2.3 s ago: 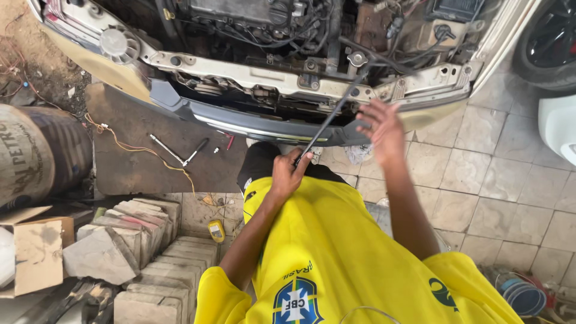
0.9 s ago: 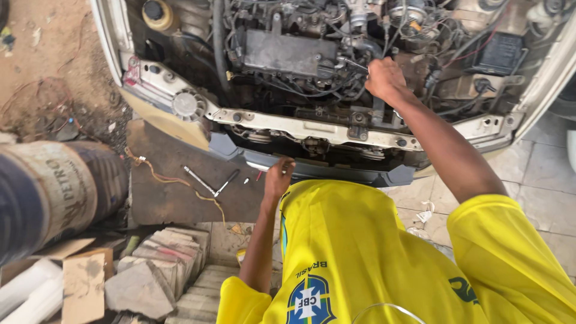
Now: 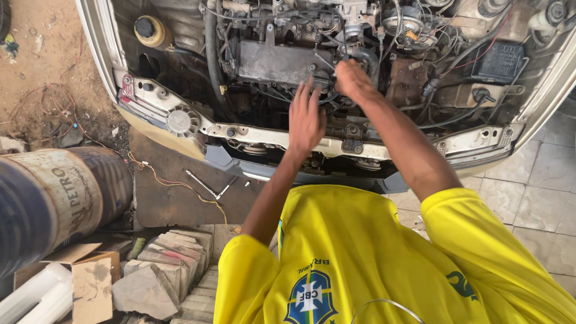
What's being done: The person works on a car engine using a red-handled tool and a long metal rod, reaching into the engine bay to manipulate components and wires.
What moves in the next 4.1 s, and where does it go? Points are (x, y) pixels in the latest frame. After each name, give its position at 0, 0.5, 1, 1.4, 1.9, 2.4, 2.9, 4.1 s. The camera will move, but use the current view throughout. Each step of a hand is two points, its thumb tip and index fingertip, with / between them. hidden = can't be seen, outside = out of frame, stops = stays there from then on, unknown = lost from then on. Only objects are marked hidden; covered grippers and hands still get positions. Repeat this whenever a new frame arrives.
black T-handle socket wrench: (328, 64) (339, 91) (348, 89) (348, 90) (348, 91) (348, 93) (350, 89) (340, 85)
left hand: (321, 111)/(317, 87) (331, 80)/(326, 73) (343, 86)/(335, 74) (344, 87)/(331, 75) (344, 88)/(326, 79) (341, 90)/(328, 79) (346, 88)/(332, 75) (341, 83)/(334, 74)
right hand: (344, 83)/(342, 79) (341, 101)/(350, 99) (346, 89)/(359, 94) (355, 98)/(357, 93) (356, 103)/(358, 94) (356, 105)/(356, 96) (358, 103)/(357, 94) (350, 79)/(351, 91)

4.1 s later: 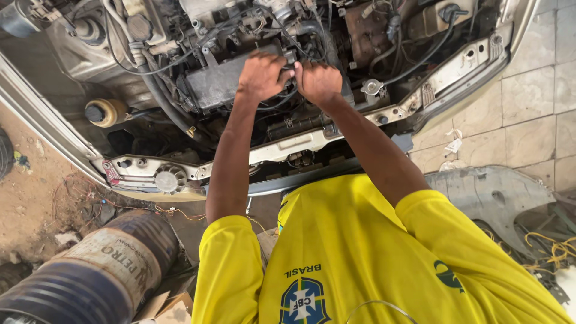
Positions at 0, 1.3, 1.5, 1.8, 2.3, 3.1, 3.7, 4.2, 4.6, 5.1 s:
black T-handle socket wrench: (292, 72) (280, 72) (271, 80) (332, 93) (500, 129) (557, 11) (562, 21) outside (443, 131) (254, 141)
left hand: (291, 70)/(281, 63) (277, 69)/(270, 50) (284, 107)/(259, 92) (301, 154)/(290, 139) (425, 119)/(428, 91) (496, 30)/(491, 18) (499, 31)/(503, 19) (503, 54)/(503, 45) (400, 163)/(392, 160) (270, 171)/(270, 173)
right hand: (297, 63)/(306, 73) (281, 74)/(295, 59) (284, 87)/(283, 82) (325, 82)/(339, 87) (555, 156)/(553, 173) outside outside outside (506, 103)/(486, 110) (412, 112)/(403, 112)

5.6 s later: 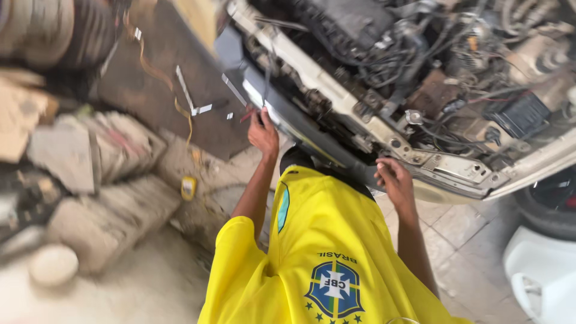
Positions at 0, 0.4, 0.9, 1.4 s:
black T-handle socket wrench: (269, 70) (211, 182) (225, 169) (221, 160)
left hand: (265, 109)/(259, 109) (233, 206)/(237, 212) (236, 192)/(235, 192) (228, 182)/(227, 184)
right hand: (380, 165)/(376, 162) (352, 215)/(350, 210) (306, 193)/(305, 194) (277, 138)/(266, 128)

